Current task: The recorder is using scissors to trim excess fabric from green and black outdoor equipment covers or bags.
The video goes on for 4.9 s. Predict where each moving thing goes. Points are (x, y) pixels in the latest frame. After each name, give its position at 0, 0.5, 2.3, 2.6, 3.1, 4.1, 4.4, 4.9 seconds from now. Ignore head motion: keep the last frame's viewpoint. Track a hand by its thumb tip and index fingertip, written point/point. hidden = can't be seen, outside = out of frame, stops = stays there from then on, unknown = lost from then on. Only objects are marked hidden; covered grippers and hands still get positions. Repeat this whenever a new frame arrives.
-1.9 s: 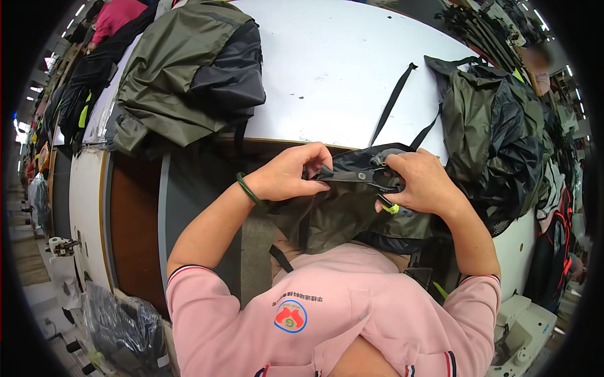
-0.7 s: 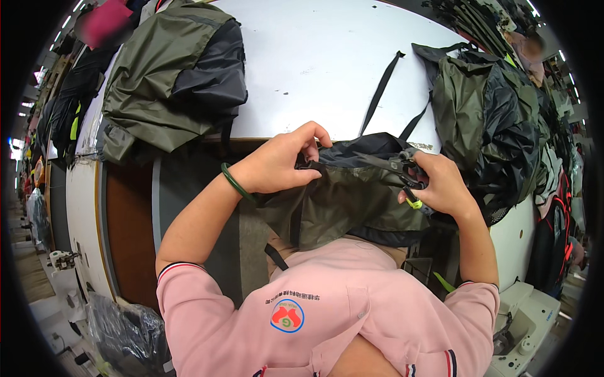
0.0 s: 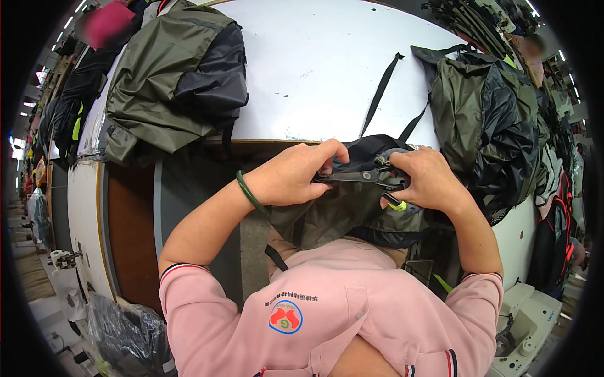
scissors with neon yellow tag: (374, 177) (432, 178) (495, 137) (420, 218) (397, 105) (451, 160) stops
green and black bag: (351, 198) (339, 171) (185, 72) stops
green and black bag: (479, 123) (479, 123) (410, 138) (376, 139) (359, 142) (369, 163) stops
left hand: (326, 188)/(341, 161) (290, 106)/(300, 85) (353, 162)/(369, 176) (270, 137)/(286, 125) (276, 135)/(280, 126) (318, 129)/(318, 109) (313, 124)/(309, 117) (316, 130)/(316, 119)
right hand: (386, 203)/(404, 174) (424, 189)/(440, 174) (456, 120)/(470, 125) (412, 231)/(423, 219) (406, 118)/(408, 105) (447, 171)/(452, 162) stops

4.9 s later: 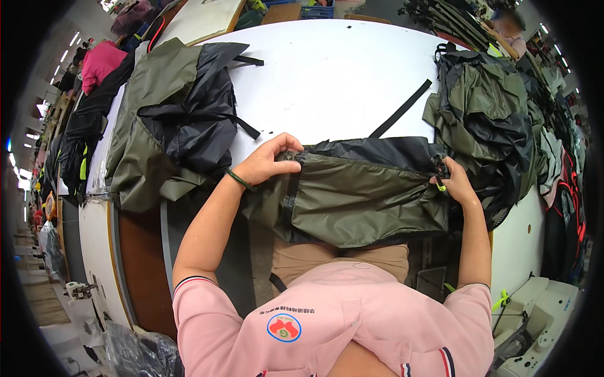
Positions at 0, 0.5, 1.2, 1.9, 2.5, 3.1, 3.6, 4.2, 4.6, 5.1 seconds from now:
scissors with neon yellow tag: (441, 169) (397, 165) (354, 167) (405, 157) (469, 170) (500, 107) (472, 127) (381, 185) (496, 230) (421, 171)
green and black bag: (359, 191) (353, 195) (344, 203) (340, 188) (295, 103) (172, 123) (179, 116) stops
green and black bag: (483, 118) (483, 118) (483, 118) (483, 118) (483, 118) (483, 118) (487, 123) (405, 147) (388, 167) (366, 187)
left hand: (300, 164)/(300, 153) (299, 177)/(296, 163) (314, 186)/(308, 173) (294, 144)/(286, 136) (147, 58)/(157, 51) (93, 169)/(88, 176) (183, 122)/(169, 107) (306, 142)/(309, 145) (323, 140)/(323, 117) (312, 193)/(290, 183)
right hand: (437, 181)/(441, 170) (393, 188)/(410, 160) (365, 193)/(382, 159) (399, 177)/(420, 163) (456, 177)/(471, 173) (507, 117)/(510, 99) (508, 129)/(514, 112) (359, 207)/(367, 198) (468, 236)/(480, 229) (412, 183)/(419, 169)

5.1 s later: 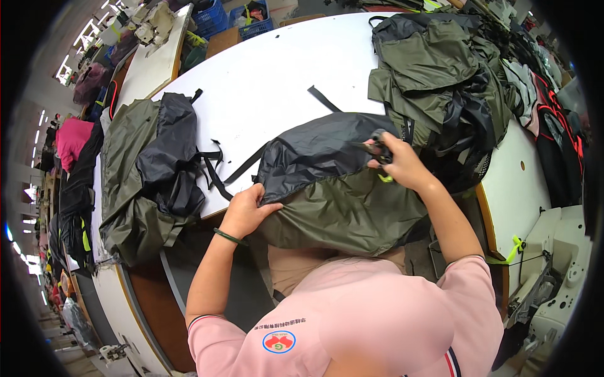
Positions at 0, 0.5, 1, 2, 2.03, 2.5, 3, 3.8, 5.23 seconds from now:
scissors with neon yellow tag: (379, 151) (356, 166) (372, 151) (391, 138) (392, 137) (384, 68) (381, 131) (389, 144) (439, 83)
green and black bag: (335, 184) (333, 183) (311, 189) (315, 180) (315, 180) (297, 143) (300, 142) (303, 147) (150, 165)
green and black bag: (429, 80) (429, 80) (429, 80) (429, 80) (429, 80) (429, 80) (429, 80) (429, 80) (430, 67)
left hand: (280, 206)/(258, 204) (274, 192)/(256, 196) (206, 185)/(197, 171) (224, 189)/(221, 188) (223, 188)/(220, 187) (196, 108)/(188, 103) (244, 190)/(235, 195) (217, 201)/(214, 195) (88, 218)/(79, 219)
right hand: (374, 166)/(376, 149) (357, 167)/(361, 160) (370, 157)/(373, 142) (384, 148)/(390, 136) (384, 146)/(392, 135) (380, 83)/(380, 76) (382, 140)/(377, 125) (392, 148)/(392, 140) (450, 85)/(448, 74)

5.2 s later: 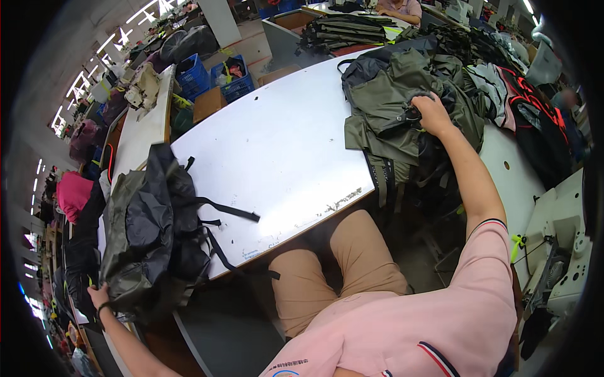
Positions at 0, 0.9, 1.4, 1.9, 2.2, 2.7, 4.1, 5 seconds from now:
scissors with neon yellow tag: (408, 116) (344, 216) (331, 206) (369, 158) (370, 163) (293, 233) (372, 172) (363, 180)
green and black bag: (151, 231) (147, 243) stops
green and black bag: (396, 104) (298, 227) (280, 240) (298, 239) (298, 251) (283, 266) (276, 226) (281, 217)
left hand: (95, 280)/(86, 280) (262, 245)/(264, 238) (225, 255)/(214, 239) (242, 260)/(226, 257) (244, 270)/(236, 261) (262, 264)/(248, 262) (218, 193)/(211, 196) (254, 257)/(264, 247)
right hand: (418, 115)/(414, 105) (344, 227)/(336, 219) (335, 207)/(333, 200) (376, 174)/(375, 165) (371, 181)/(374, 167) (312, 252)/(307, 217) (367, 189)/(376, 173) (362, 193)/(368, 179)

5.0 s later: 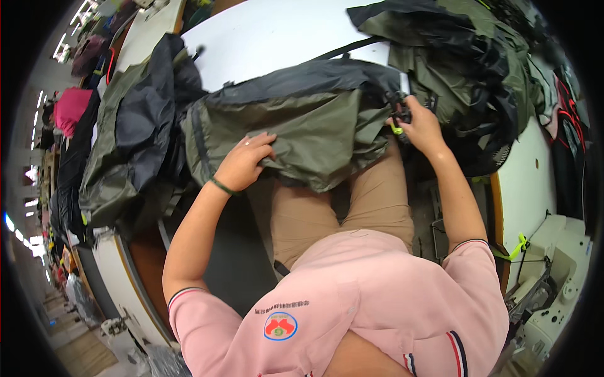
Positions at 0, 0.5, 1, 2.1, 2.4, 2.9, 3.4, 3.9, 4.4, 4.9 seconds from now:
scissors with neon yellow tag: (398, 107) (447, 56) (377, 38) (469, 159) (417, 129) (349, 100) (435, 105) (415, 116) (404, 118) (330, 142)
green and black bag: (297, 123) (100, 120) (151, 140) stops
green and black bag: (448, 66) (448, 66) (421, 37) (335, 128) (319, 142) (331, 148) (354, 152) (327, 171) (343, 173) (335, 178)
left hand: (257, 164)/(270, 155) (46, 147)/(38, 146) (132, 160)/(133, 153) (251, 185)/(252, 172) (228, 188)/(220, 178) (275, 179)/(264, 154) (283, 168)/(279, 152) (226, 158)/(231, 155) (271, 174)/(259, 164) (276, 169)/(271, 160)
right hand: (394, 120)/(404, 108) (448, 71)/(459, 60) (383, 57)/(392, 44) (459, 162)/(469, 165) (413, 135)/(419, 123) (357, 110)/(356, 98) (422, 116)/(430, 108) (406, 132)/(412, 122) (399, 135)/(409, 123) (350, 163)/(350, 126)

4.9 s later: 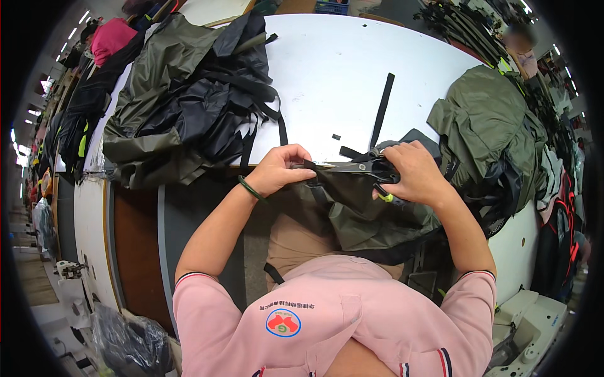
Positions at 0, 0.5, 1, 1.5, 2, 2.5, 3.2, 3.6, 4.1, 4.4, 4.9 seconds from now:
scissors with neon yellow tag: (369, 169) (355, 168) (408, 155) (420, 168) (429, 192) (427, 192) (443, 207) (411, 222) (406, 211) (460, 174) (454, 119)
green and black bag: (363, 203) (362, 201) (361, 200) (368, 203) (372, 198) (371, 200) (382, 189) (380, 187) (367, 189) (359, 169) (191, 85)
right hand: (379, 194)/(391, 161) (366, 191)/(379, 162) (405, 178)/(416, 163) (412, 188)/(420, 180) (434, 214)/(451, 193) (435, 211)/(452, 193) (432, 218)/(448, 210) (420, 225)/(421, 214) (412, 213)/(416, 209) (455, 182)/(464, 176) (455, 135)/(466, 128)

